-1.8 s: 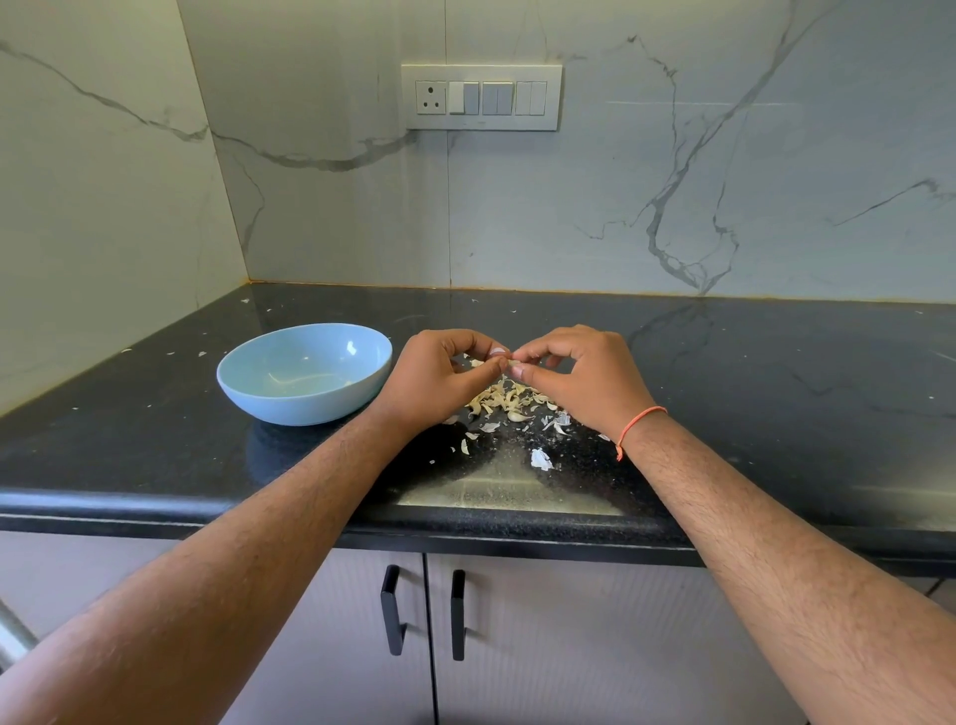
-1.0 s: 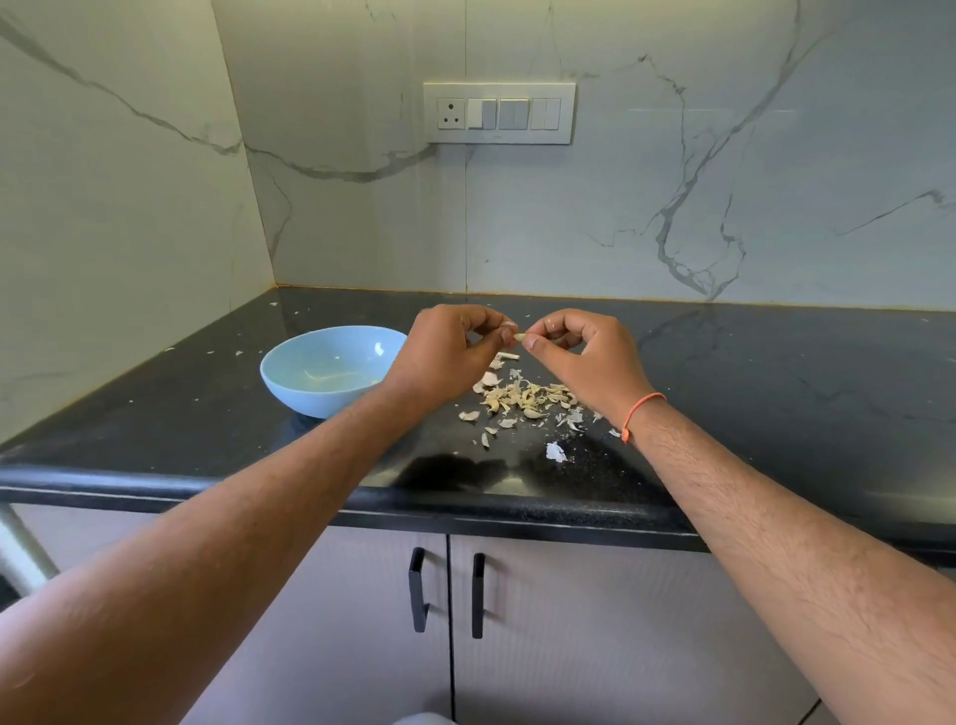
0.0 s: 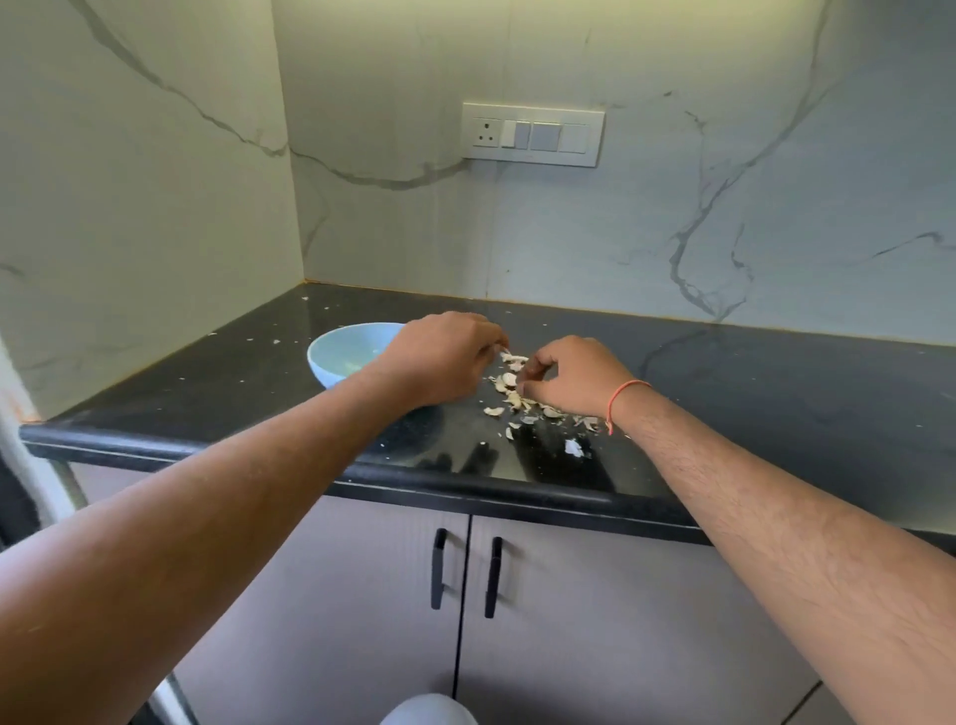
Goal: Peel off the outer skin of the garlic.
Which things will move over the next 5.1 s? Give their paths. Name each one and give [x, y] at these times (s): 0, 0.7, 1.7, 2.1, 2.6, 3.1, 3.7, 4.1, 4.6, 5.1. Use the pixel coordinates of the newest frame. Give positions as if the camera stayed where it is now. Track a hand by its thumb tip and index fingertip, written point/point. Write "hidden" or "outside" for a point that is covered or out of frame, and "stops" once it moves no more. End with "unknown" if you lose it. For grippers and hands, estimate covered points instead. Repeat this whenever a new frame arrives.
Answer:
slender garlic clove: hidden [541, 398] [545, 375] [552, 373] [630, 393] [630, 393] [577, 378] [541, 368] stops
left hand: [492, 344]/[506, 346] [533, 393]/[539, 392] [545, 377]/[539, 374] [539, 376]/[539, 376] [528, 368]/[546, 367] [528, 364]/[544, 358] [529, 366]/[539, 352] [536, 369]/[536, 365] stops
right hand: [513, 385]/[521, 386] [547, 402]/[545, 400] [550, 377]/[550, 371] [561, 373]/[558, 374] [592, 357]/[593, 370] [589, 360]/[591, 372] [585, 370]/[595, 385] [548, 368]/[544, 371] [542, 381]/[545, 368] [542, 372]/[543, 367]

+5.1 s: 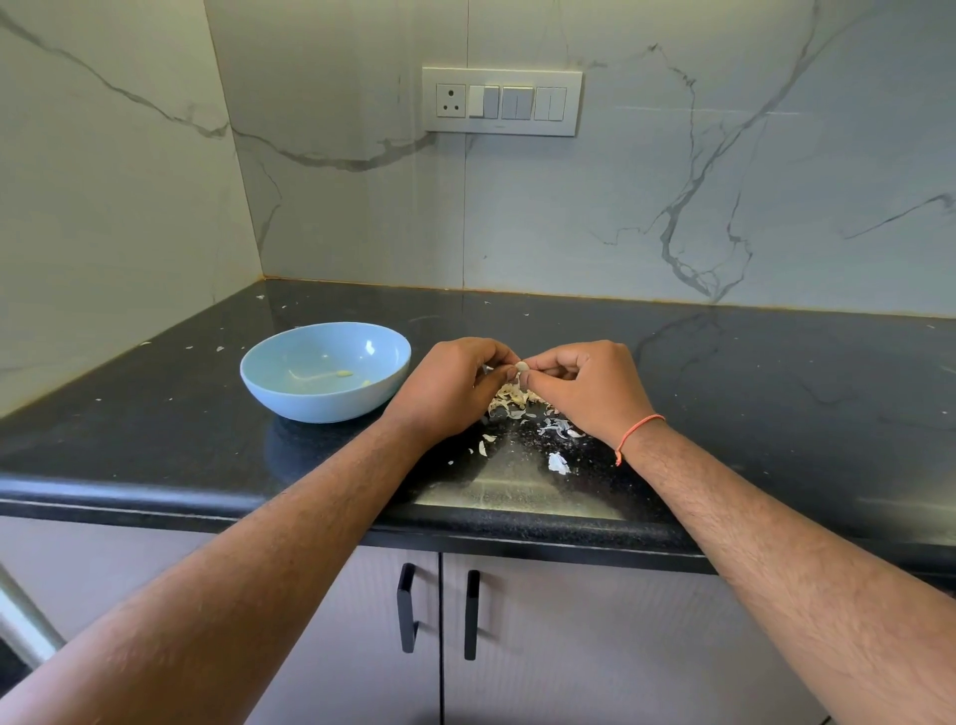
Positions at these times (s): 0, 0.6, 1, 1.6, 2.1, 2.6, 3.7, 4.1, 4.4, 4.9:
left hand: [512, 367]/[516, 367] [504, 359]/[507, 370] [498, 381]/[506, 372] [520, 375]/[525, 368] [516, 363]/[514, 370] [498, 349]/[499, 354] [510, 355]/[511, 363] [507, 343]/[506, 359] [502, 341]/[500, 352] [520, 371]/[523, 362]

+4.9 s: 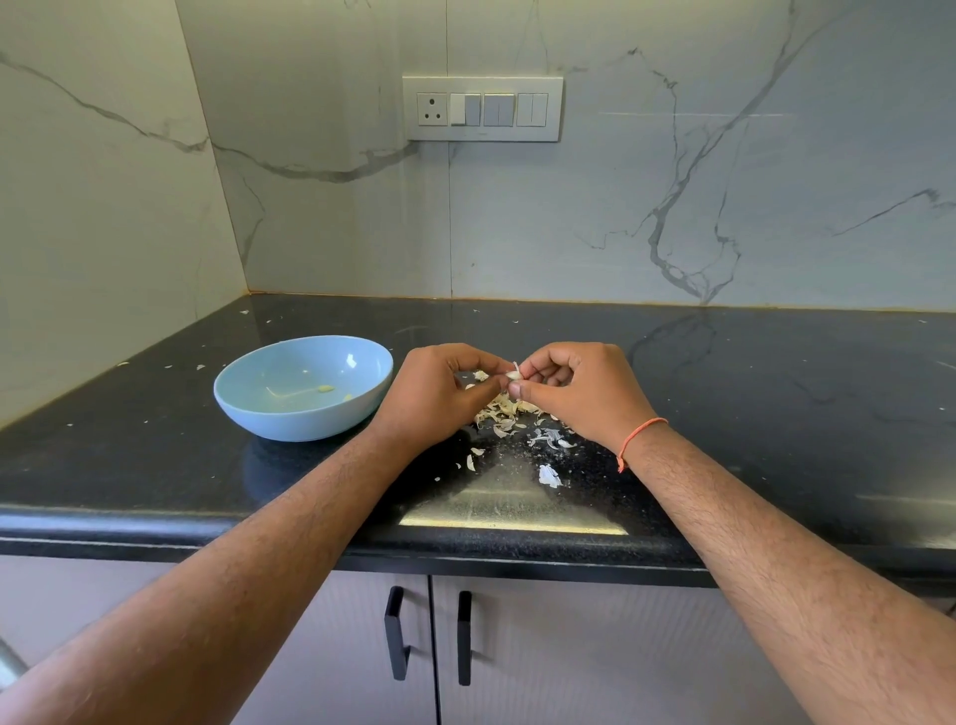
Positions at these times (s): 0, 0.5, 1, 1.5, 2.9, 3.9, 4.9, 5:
right hand: [512, 389]/[519, 377] [513, 381]/[514, 369] [520, 367]/[517, 350] [518, 378]/[516, 362] [516, 379]/[515, 368] [515, 379]/[518, 362] [519, 364]/[515, 365] [523, 361]/[519, 365]

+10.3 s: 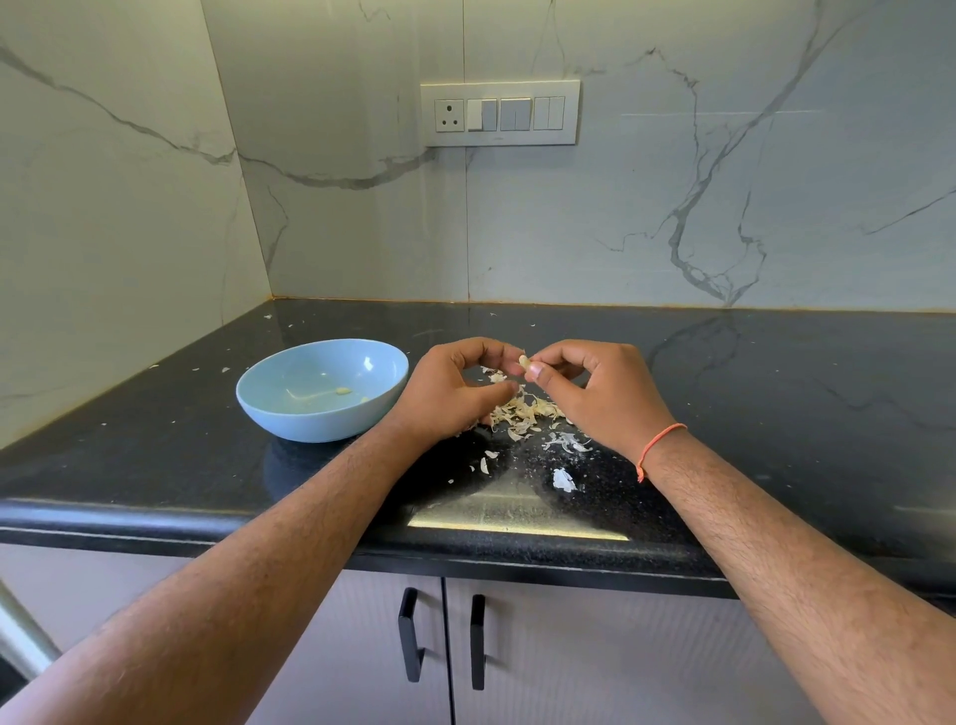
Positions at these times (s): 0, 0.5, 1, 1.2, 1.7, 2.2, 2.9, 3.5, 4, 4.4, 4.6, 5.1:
slender garlic clove: [524, 362] [525, 372] [521, 368] [521, 370] [526, 371] [521, 374] [525, 369] [521, 369] [516, 354] [374, 360] hidden hidden
left hand: [512, 386]/[515, 368] [522, 380]/[521, 367] [519, 377]/[514, 380] [517, 377]/[515, 384] [514, 370]/[513, 371] [508, 368]/[510, 386] [518, 373]/[519, 360] [509, 362]/[508, 370] [497, 346]/[499, 348] [334, 339]/[353, 352] [316, 358]/[341, 356] [491, 438]/[474, 420]
right hand: [533, 367]/[531, 370] [533, 372]/[534, 381] [529, 372]/[526, 360] [531, 372]/[526, 362] [533, 377]/[532, 356] [530, 381]/[525, 367] [529, 385]/[527, 365] [529, 388]/[523, 374] [525, 360]/[523, 364] [379, 364]/[384, 360] [390, 359]/[375, 352] [539, 430]/[527, 414]

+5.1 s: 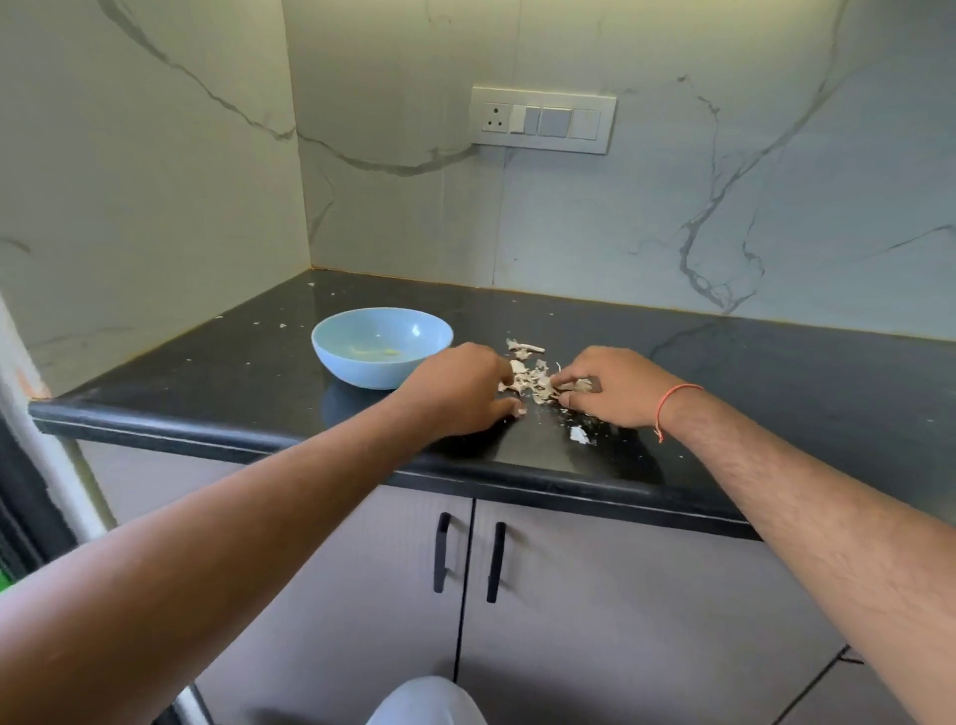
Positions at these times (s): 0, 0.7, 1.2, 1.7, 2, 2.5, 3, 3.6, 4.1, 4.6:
plump white garlic clove: hidden [519, 366] [520, 356] [542, 346] [552, 347] [559, 344] [555, 351] [559, 340] [570, 333] [561, 344]
left hand: [522, 397]/[507, 383] [546, 366]/[543, 362] [535, 366]/[538, 356] [543, 352]/[544, 329] [542, 352]/[549, 335] [548, 349]/[550, 345] [552, 352]/[548, 357] [544, 341]/[546, 352] [543, 348]/[549, 345] [557, 353]/[552, 353]
right hand: [559, 396]/[549, 384] [571, 348]/[569, 349] [562, 373]/[553, 366] [554, 360]/[548, 344] [554, 357]/[553, 346] [560, 354]/[562, 336] [554, 363]/[556, 343] [560, 351]/[557, 337] [574, 343]/[566, 327] [564, 352]/[556, 336]

